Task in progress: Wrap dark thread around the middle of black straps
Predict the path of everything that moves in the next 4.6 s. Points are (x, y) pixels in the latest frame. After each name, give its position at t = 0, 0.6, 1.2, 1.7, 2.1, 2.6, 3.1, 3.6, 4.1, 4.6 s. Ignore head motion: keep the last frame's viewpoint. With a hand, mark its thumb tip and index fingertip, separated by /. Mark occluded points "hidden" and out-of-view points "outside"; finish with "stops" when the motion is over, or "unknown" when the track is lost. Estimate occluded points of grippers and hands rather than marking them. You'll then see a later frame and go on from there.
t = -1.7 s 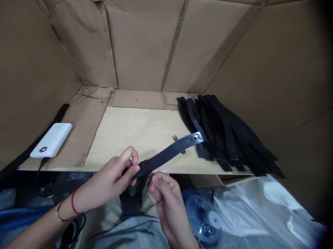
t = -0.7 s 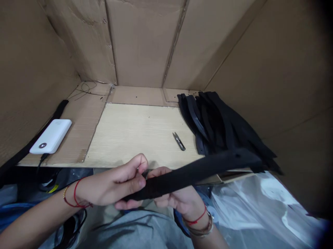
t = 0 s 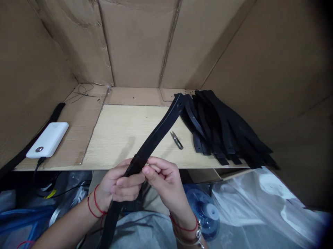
black strap with end holes: (137, 163) (144, 162) (153, 180) (164, 200) (164, 201) (152, 175) (152, 169) (151, 173) (157, 176) (155, 174)
dark thread: hidden hidden hidden hidden hidden (154, 186) (153, 183) (155, 181) (163, 185) hidden
left hand: (137, 162)/(146, 171) (144, 163)/(151, 165) (149, 174)/(166, 176) (158, 190)/(168, 177) (162, 189)/(158, 195) (148, 168)/(146, 178) (146, 168)/(145, 172) (145, 165)/(141, 170) (153, 174)/(164, 177) (150, 176)/(161, 163)
right hand: (142, 165)/(138, 167) (148, 160)/(149, 166) (152, 170)/(165, 175) (148, 173)/(162, 165) (145, 177)/(156, 171) (157, 188)/(161, 183) (154, 182)/(158, 182) (157, 186)/(154, 180) (163, 187)/(160, 183) (157, 180)/(156, 176)

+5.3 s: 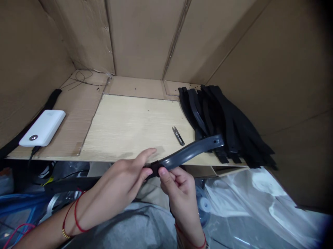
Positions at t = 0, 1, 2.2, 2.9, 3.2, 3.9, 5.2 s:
left hand: (149, 168)/(157, 151) (141, 165)/(142, 173) (147, 166)/(148, 184) (148, 169)/(147, 187) (148, 173)/(149, 190) (152, 178)/(148, 191) (154, 173)/(146, 192)
right hand: (160, 166)/(161, 181) (164, 162)/(171, 183) (168, 176)/(166, 190) (169, 178)/(168, 193) (168, 175)/(167, 189) stops

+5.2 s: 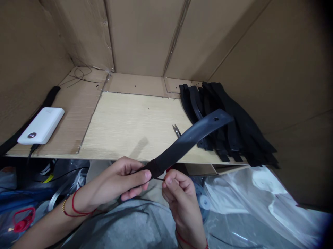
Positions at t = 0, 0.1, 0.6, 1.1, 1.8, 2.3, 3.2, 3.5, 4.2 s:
black strap with end holes: (154, 169) (154, 170) (155, 174) (156, 167) (153, 170) (160, 183) (144, 200) (142, 196) (137, 171)
dark thread: (160, 179) (160, 180) (163, 182) (161, 179) (162, 177) (157, 181) (147, 191) (144, 187) (141, 175)
left hand: (153, 172)/(145, 190) (154, 173)/(145, 191) (155, 179)/(141, 196) (155, 171)/(146, 190) (154, 175)/(149, 188) (156, 193)/(151, 203) (133, 197)/(117, 199) (129, 193)/(117, 195) (136, 178)/(130, 185)
right hand: (167, 175)/(165, 187) (167, 176)/(165, 188) (167, 176)/(165, 189) (168, 176)/(166, 188) (169, 173)/(168, 186) (160, 174)/(163, 180) (144, 183)/(154, 198) (145, 182)/(153, 191) (143, 176)/(142, 187)

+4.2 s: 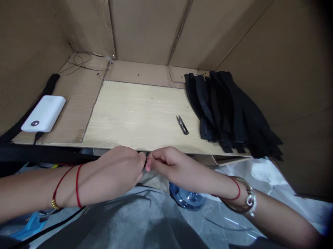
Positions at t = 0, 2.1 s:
dark thread: (146, 163) (156, 171)
left hand: (140, 166)/(135, 173) (128, 171)/(123, 180)
right hand: (148, 163)/(147, 174) (166, 170)/(166, 175)

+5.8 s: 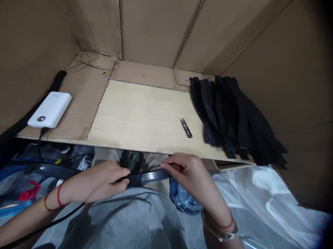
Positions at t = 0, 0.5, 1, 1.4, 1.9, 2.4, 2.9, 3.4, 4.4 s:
black strap with end holes: (135, 179) (133, 163) (136, 166) (139, 169) (139, 165) (145, 165) (146, 163) stops
dark thread: (152, 169) (151, 182) (132, 202) (143, 177) (144, 184) (149, 169) (152, 167) stops
left hand: (129, 180)/(122, 188) (130, 165)/(124, 177) unknown
right hand: (161, 162)/(162, 167) (162, 203)/(162, 213) (181, 174)/(176, 173) (142, 183)/(141, 178) (154, 177)/(150, 177) (156, 169)/(150, 168) (157, 166)/(152, 165) (158, 163)/(155, 163) (157, 162)/(155, 160)

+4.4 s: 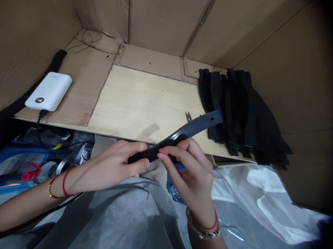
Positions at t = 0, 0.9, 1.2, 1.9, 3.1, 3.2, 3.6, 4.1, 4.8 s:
black strap with end holes: (151, 154) (155, 149) (155, 150) (156, 152) (149, 147) (149, 148) (150, 150) (152, 150) (154, 152)
left hand: (151, 160)/(145, 168) (155, 154)/(152, 164) (155, 156)/(151, 166) (157, 158)/(150, 167) (153, 151)/(148, 162) (153, 151)/(147, 163) (155, 153)/(148, 165) (155, 153)/(148, 166) (158, 153)/(151, 169)
right hand: (162, 154)/(161, 151) (165, 153)/(162, 153) (166, 153)/(163, 154) (169, 154)/(166, 155) (167, 158)/(167, 163) (169, 158)/(169, 163) (172, 157)/(172, 162) (172, 157)/(173, 160) (165, 159)/(165, 164)

